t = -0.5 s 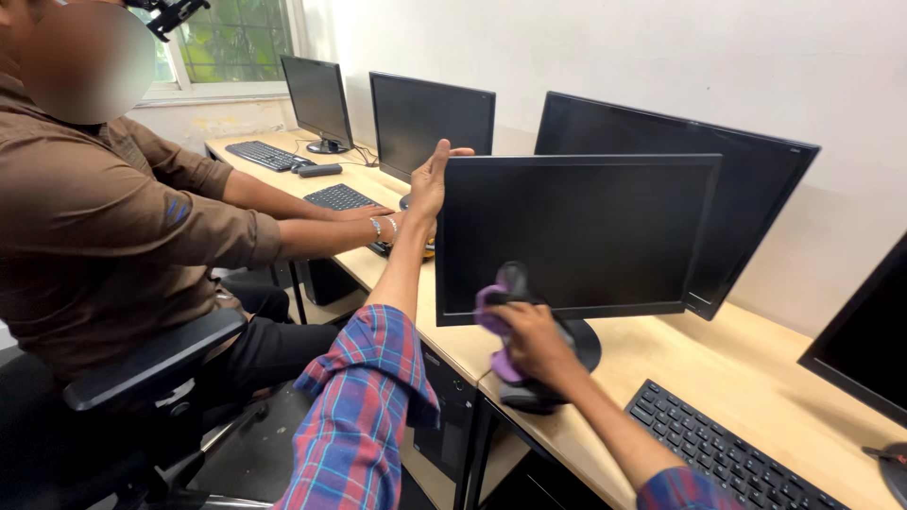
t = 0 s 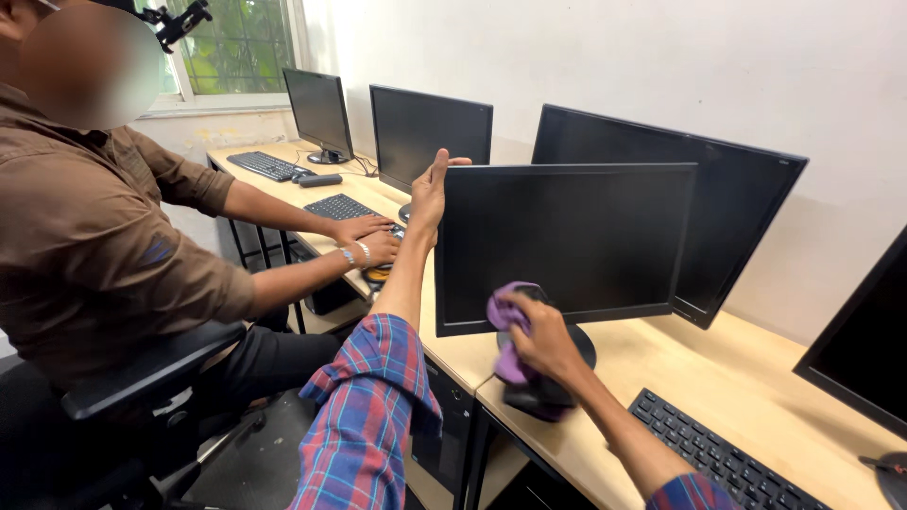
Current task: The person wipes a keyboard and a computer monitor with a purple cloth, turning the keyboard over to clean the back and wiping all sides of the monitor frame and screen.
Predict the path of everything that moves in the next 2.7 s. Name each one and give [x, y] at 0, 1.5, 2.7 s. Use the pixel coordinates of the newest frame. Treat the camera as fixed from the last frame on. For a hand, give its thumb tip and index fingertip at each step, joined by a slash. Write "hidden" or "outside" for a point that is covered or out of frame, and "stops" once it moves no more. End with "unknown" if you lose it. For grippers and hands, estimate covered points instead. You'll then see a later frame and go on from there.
purple and dark grey cloth: [524, 351] [545, 257] [552, 300]
left hand: [444, 151]/[469, 164] [439, 150]/[467, 164] [567, 178]/[570, 172]
right hand: [518, 322]/[503, 292] [545, 217]/[543, 173] [605, 260]/[611, 242]

